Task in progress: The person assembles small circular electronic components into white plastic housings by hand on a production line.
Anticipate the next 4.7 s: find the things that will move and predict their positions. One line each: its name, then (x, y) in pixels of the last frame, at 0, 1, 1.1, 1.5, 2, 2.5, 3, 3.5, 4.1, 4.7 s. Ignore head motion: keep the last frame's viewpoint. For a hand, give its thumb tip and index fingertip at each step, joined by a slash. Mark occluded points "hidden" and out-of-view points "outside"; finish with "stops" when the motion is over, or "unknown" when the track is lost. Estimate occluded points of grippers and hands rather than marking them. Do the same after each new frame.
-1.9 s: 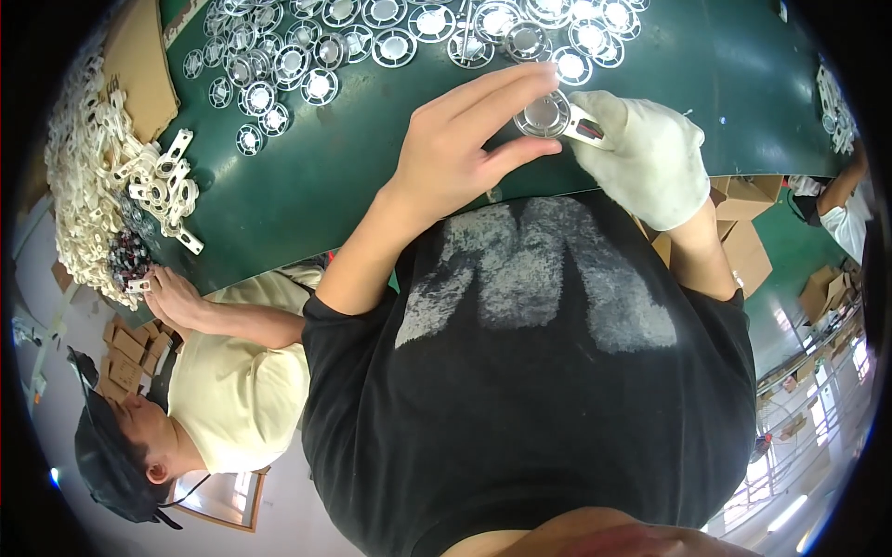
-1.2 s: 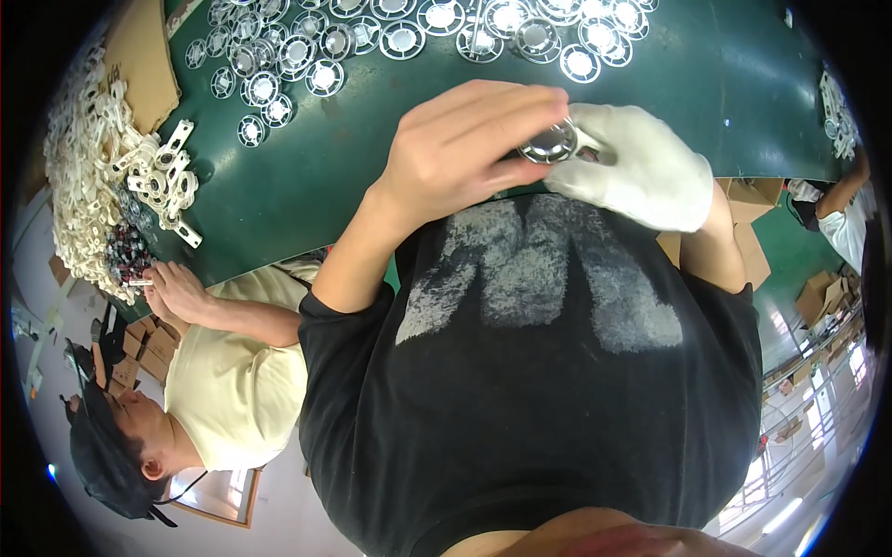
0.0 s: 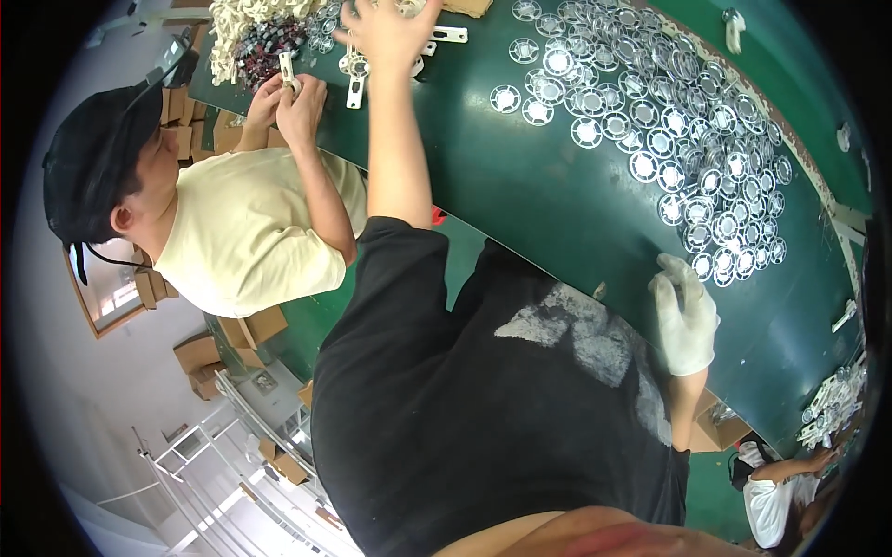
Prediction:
white plastic housing: hidden (584, 165) (642, 255) (656, 309) (705, 314) (684, 297) (678, 296) (684, 302) (682, 263) hidden
round chrome cover: (709, 266) (709, 266) (709, 266) (709, 266) (661, 272) (655, 258) (674, 278) (678, 299) (685, 237) hidden
left hand: (448, 0)/outside (587, 175)/(595, 95) (638, 269)/(677, 168) (674, 313)/(703, 268) (652, 289)/(667, 267) (642, 272)/(669, 246) (658, 296)/(693, 268) (656, 301)/(704, 284) (690, 248)/(694, 234) (493, 89)/(466, 69)
right hand: (662, 281)/(667, 257) (645, 274)/(669, 235) (647, 280)/(679, 238) (651, 312)/(662, 301) (700, 319)/(707, 316) (685, 304)/(693, 301) (679, 298)/(691, 286) (662, 294)/(660, 282) (657, 283)/(683, 255) (648, 281)/(659, 255)

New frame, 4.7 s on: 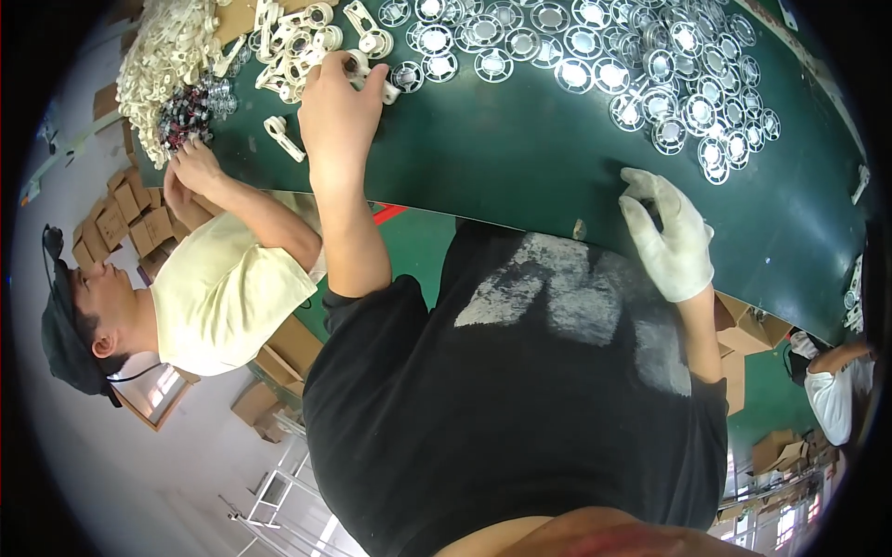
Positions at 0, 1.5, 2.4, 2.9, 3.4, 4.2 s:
white plastic housing: (371, 79) (702, 201) (676, 204) (668, 198) (656, 142) hidden
round chrome cover: (629, 111) (642, 136) (639, 179) (636, 202) (629, 110) hidden
left hand: (382, 68)/(349, 62) (656, 173)/(681, 133) (645, 208)/(668, 173) (654, 243)/(689, 181) (635, 85)/(638, 71) (390, 22)/outside
right hand: (628, 205)/(631, 172) (704, 226)/(688, 216) (682, 217)/(660, 213) (643, 207)/(635, 200) (635, 197)/(662, 151) (625, 205)/(629, 163)

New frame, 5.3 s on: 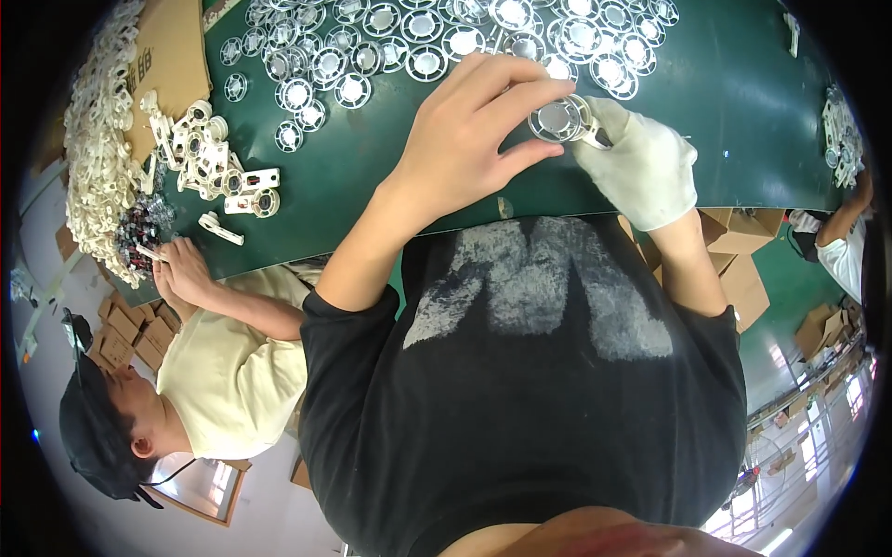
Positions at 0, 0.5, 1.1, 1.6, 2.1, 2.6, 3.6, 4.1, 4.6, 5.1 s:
white plastic housing: (584, 125) (577, 130) (582, 138) (576, 129) (562, 124) hidden hidden hidden hidden hidden
white plastic housing: hidden hidden hidden hidden hidden hidden (409, 92) (596, 136) (562, 138) (545, 144)
round chrome cover: (492, 74) (492, 74) (492, 74) (492, 74) (492, 74) (492, 74) (492, 74) (474, 96) (461, 131) (452, 136)
thin chrome rod: hidden hidden (495, 51) (495, 51) (495, 51) (495, 51) (495, 51) (495, 51) (479, 103) (464, 114)
left hand: (545, 142)/(564, 84) (546, 146)/(567, 96) (552, 150)/(578, 100) (545, 153)/(585, 89) (562, 140)/(576, 101) outside (378, 103)/(357, 80) (487, 129)/(481, 105) (449, 123)/(444, 101) (455, 137)/(453, 108)
right hand: (578, 129)/(586, 112) (571, 121)/(587, 118) (568, 136)/(571, 110) (543, 147)/(570, 171) (531, 145)/(527, 121) (561, 136)/(554, 100) (498, 168)/(494, 93) (583, 146)/(590, 131) (558, 151)/(561, 126) (553, 150)/(554, 131)

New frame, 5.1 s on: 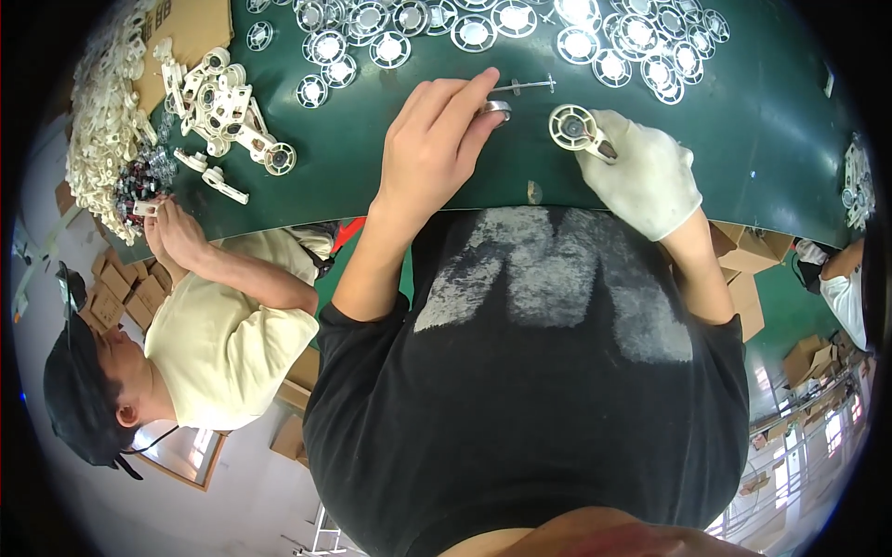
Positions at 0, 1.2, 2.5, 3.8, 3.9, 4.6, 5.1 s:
white plastic housing: (583, 134) (592, 157) hidden hidden hidden hidden hidden
round chrome cover: (493, 110) (567, 149) hidden hidden hidden hidden hidden
white plastic housing: hidden hidden hidden (605, 110) (601, 107) (597, 131) (585, 121)
round chrome cover: (472, 32) (472, 32) (472, 32) (475, 49) (501, 63) (566, 117) (578, 134)
left hand: (492, 112)/(497, 82) (566, 187)/(578, 112) (256, 82)/(226, 103) (499, 70)/(473, 51) (516, 92)/(502, 46) (565, 150)/(585, 90) (583, 167)/(594, 85)
right hand: (592, 141)/(593, 123) (565, 177)/(571, 177) (556, 150)/(548, 122) (601, 127)/(611, 112) (598, 124)/(609, 114) (586, 149)/(588, 127) (558, 145)/(550, 138)

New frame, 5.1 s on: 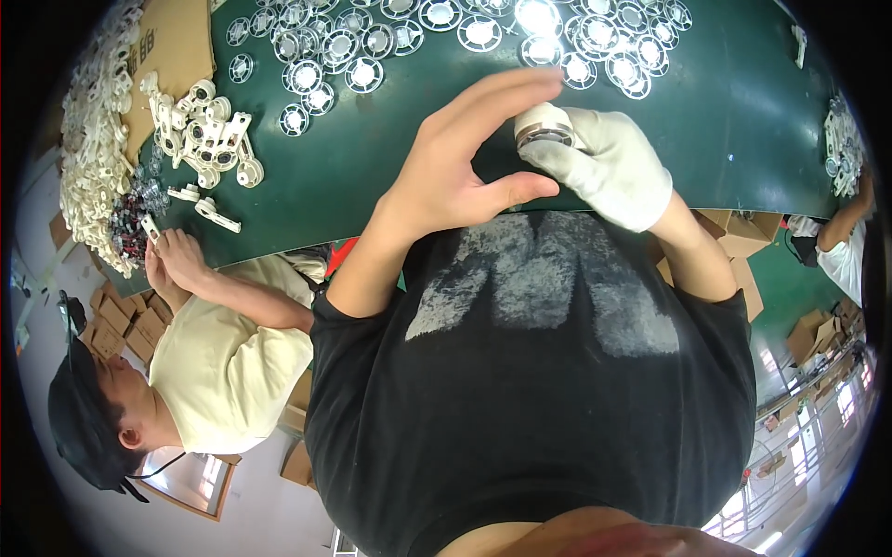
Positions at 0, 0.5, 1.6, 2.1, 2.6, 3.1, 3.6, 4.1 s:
white plastic housing: (551, 125) (512, 64) hidden hidden hidden hidden hidden hidden
round chrome cover: (544, 139) (474, 29) hidden hidden hidden hidden hidden hidden
white plastic housing: hidden hidden (437, 87) (644, 93) (650, 85) (557, 116) (553, 131) (530, 137)
round chrome cover: hidden hidden hidden hidden outside (524, 105) (516, 119) (518, 149)
left hand: (552, 171)/(553, 89) outside (404, 89)/(404, 99) unknown
right hand: (526, 152)/(519, 146) (537, 141)/(535, 90) (495, 133)/(475, 64) (629, 99)/(638, 85) (634, 94)/(641, 81) (551, 120)/(558, 100) (538, 144)/(543, 114) (511, 159)/(503, 134)

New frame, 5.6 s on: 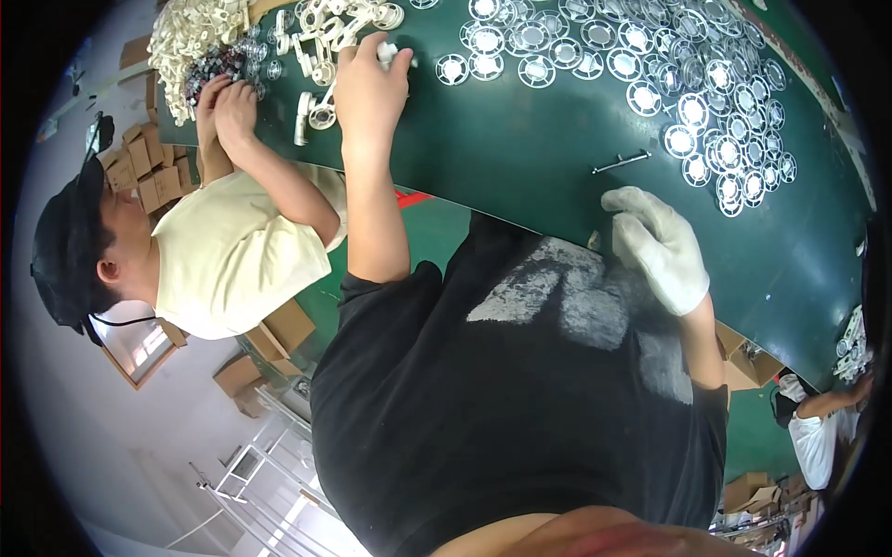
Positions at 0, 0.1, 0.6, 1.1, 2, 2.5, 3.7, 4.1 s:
white plastic housing: (392, 56) (383, 59) (648, 213) (655, 196) (645, 200) (657, 214) hidden hidden
round chrome cover: (644, 97) (644, 97) (644, 97) (542, 104) (624, 181) (634, 200) hidden hidden
white plastic housing: hidden hidden (350, 111) (350, 111) (350, 111) (350, 111) (350, 111) (375, 98)
left hand: (406, 50)/(380, 37) (404, 58)/(382, 40) (631, 227)/(655, 192) (548, 122)/(549, 103) (621, 208)/(646, 155) (621, 217)/(670, 182) outside (381, 119)/(366, 108)
right hand: (619, 219)/(605, 204) (614, 219)/(602, 202) (611, 225)/(616, 188) (659, 213)/(661, 187) (633, 208)/(654, 179) (633, 223)/(644, 214) (651, 200)/(654, 172) (618, 202)/(617, 167)

